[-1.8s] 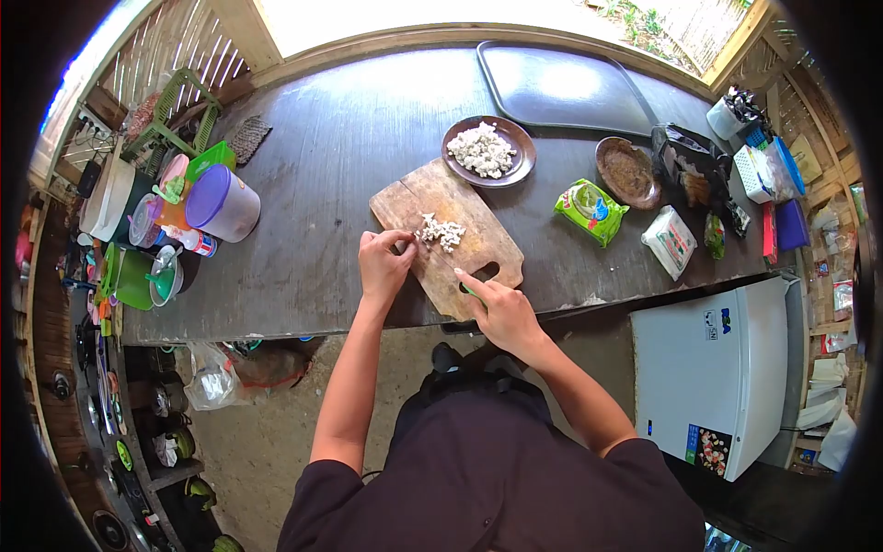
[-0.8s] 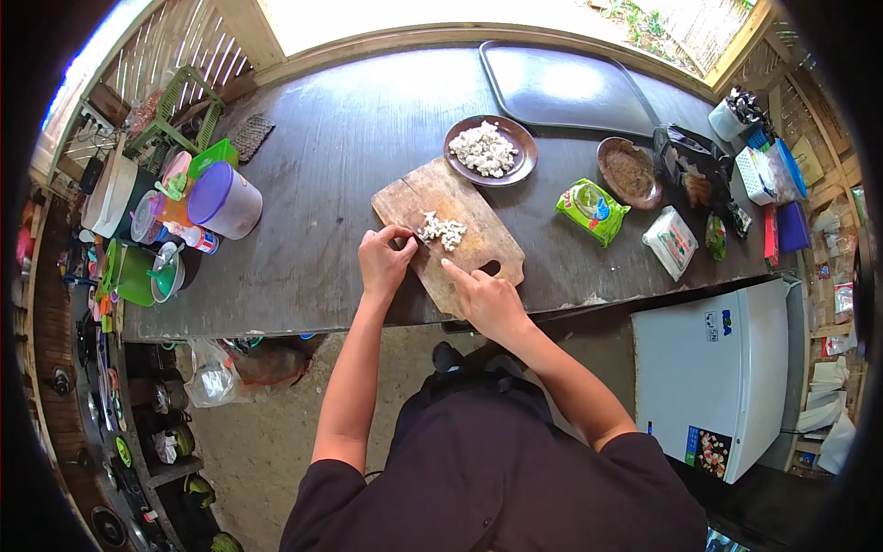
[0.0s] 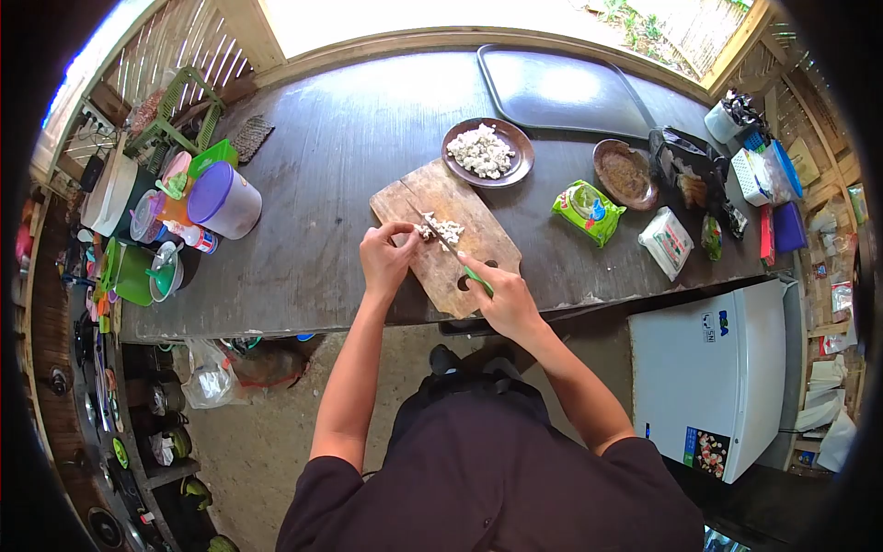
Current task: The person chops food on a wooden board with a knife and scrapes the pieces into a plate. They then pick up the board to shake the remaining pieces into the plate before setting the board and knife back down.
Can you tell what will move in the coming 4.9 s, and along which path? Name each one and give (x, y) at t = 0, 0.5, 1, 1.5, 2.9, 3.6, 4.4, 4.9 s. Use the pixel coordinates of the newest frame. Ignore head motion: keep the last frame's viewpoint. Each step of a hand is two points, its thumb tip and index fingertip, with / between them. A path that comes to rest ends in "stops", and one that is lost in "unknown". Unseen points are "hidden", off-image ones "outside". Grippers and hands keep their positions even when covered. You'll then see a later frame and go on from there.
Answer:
green-handled knife: (451, 248) (450, 257) (448, 265) (434, 253) (437, 258) (444, 260) (441, 264) (426, 249)
right hand: (471, 284)/(461, 254) (470, 294)/(460, 264) (472, 301)/(458, 272) (456, 286)/(442, 260) (461, 292)/(447, 264) (467, 295)/(454, 264) (462, 299)/(450, 270) (451, 284)/(433, 253)

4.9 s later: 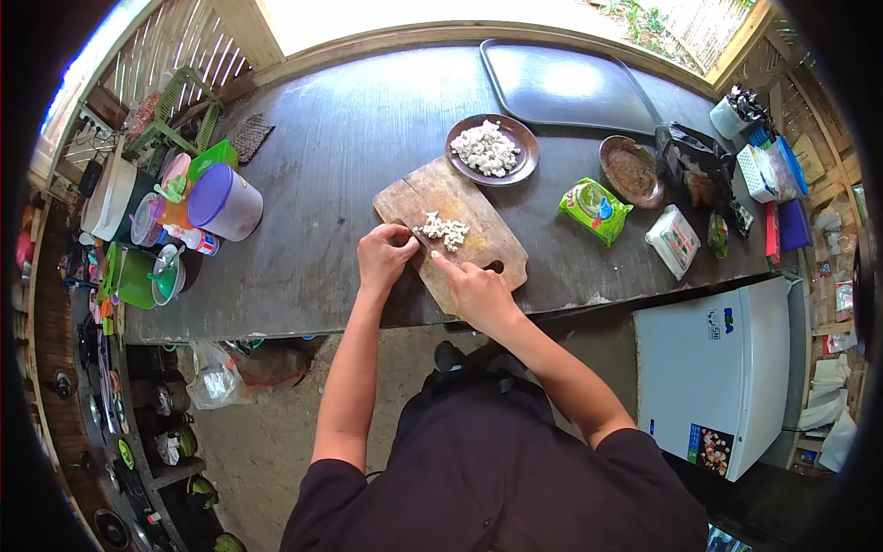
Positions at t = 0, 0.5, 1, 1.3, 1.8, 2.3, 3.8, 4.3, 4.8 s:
green-handled knife: (430, 250) (449, 262) (455, 270) (451, 269) (433, 253) (454, 269) (437, 258) (453, 262) (442, 263)
right hand: (456, 285)/(438, 254) (471, 297)/(460, 267) (477, 304)/(465, 274) (474, 303)/(461, 274) (456, 283)/(441, 258) (477, 301)/(463, 272) (463, 295)/(446, 263) (474, 297)/(463, 266) (464, 298)/(449, 268)

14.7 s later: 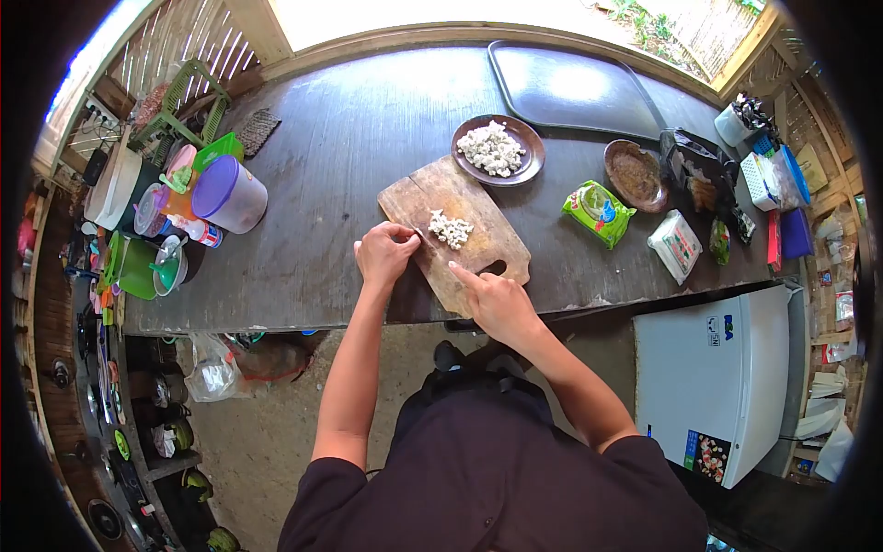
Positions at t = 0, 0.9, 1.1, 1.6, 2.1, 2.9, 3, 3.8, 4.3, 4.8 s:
right hand: (467, 290)/(452, 264) (470, 303)/(459, 273) (474, 304)/(465, 273) (475, 299)/(463, 268) (473, 296)/(461, 267) (477, 295)/(468, 264) (478, 297)/(470, 266) (463, 284)/(451, 253) (478, 298)/(468, 266) (474, 297)/(462, 267)

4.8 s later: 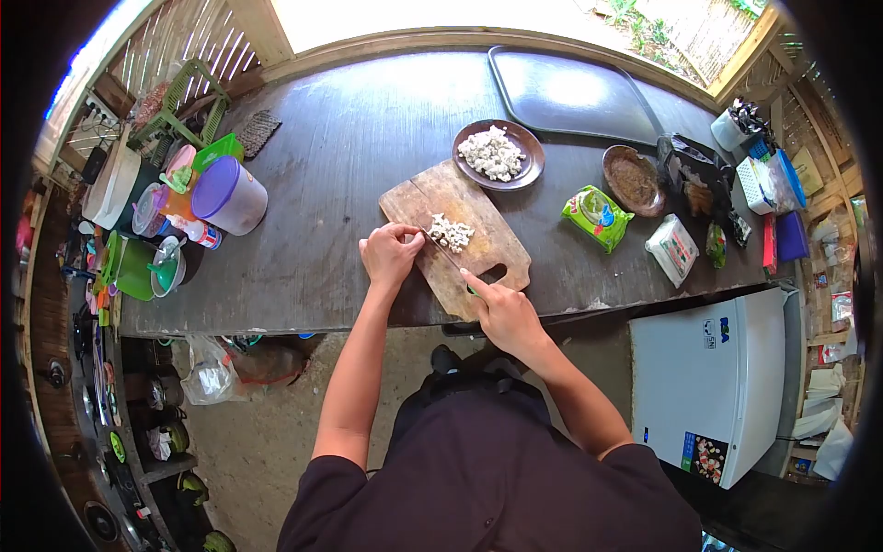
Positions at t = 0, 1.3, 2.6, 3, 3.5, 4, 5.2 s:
green-handled knife: (455, 265) (469, 259) (477, 255) (475, 256) (476, 254) (479, 257) (495, 198)
wooden cutting board: (454, 237) (454, 237) (445, 244) (445, 243) (442, 244) (441, 248) (487, 171)
pile of chopped white food: (451, 232) (453, 233) (440, 240) (440, 240) (440, 240) (441, 245) (476, 170)
left hand: (420, 235)/(415, 234) (404, 206)/(386, 187) (376, 203)/(381, 189) (375, 228)/(381, 192) (369, 244)/(384, 205) (377, 243)/(388, 224) (409, 160)/(426, 144)
right hand: (476, 300)/(464, 270) (485, 298)/(479, 267) (493, 297)/(489, 265) (492, 297)/(487, 264) (494, 295)/(489, 263) (497, 295)/(491, 264) (520, 231)/(510, 206)

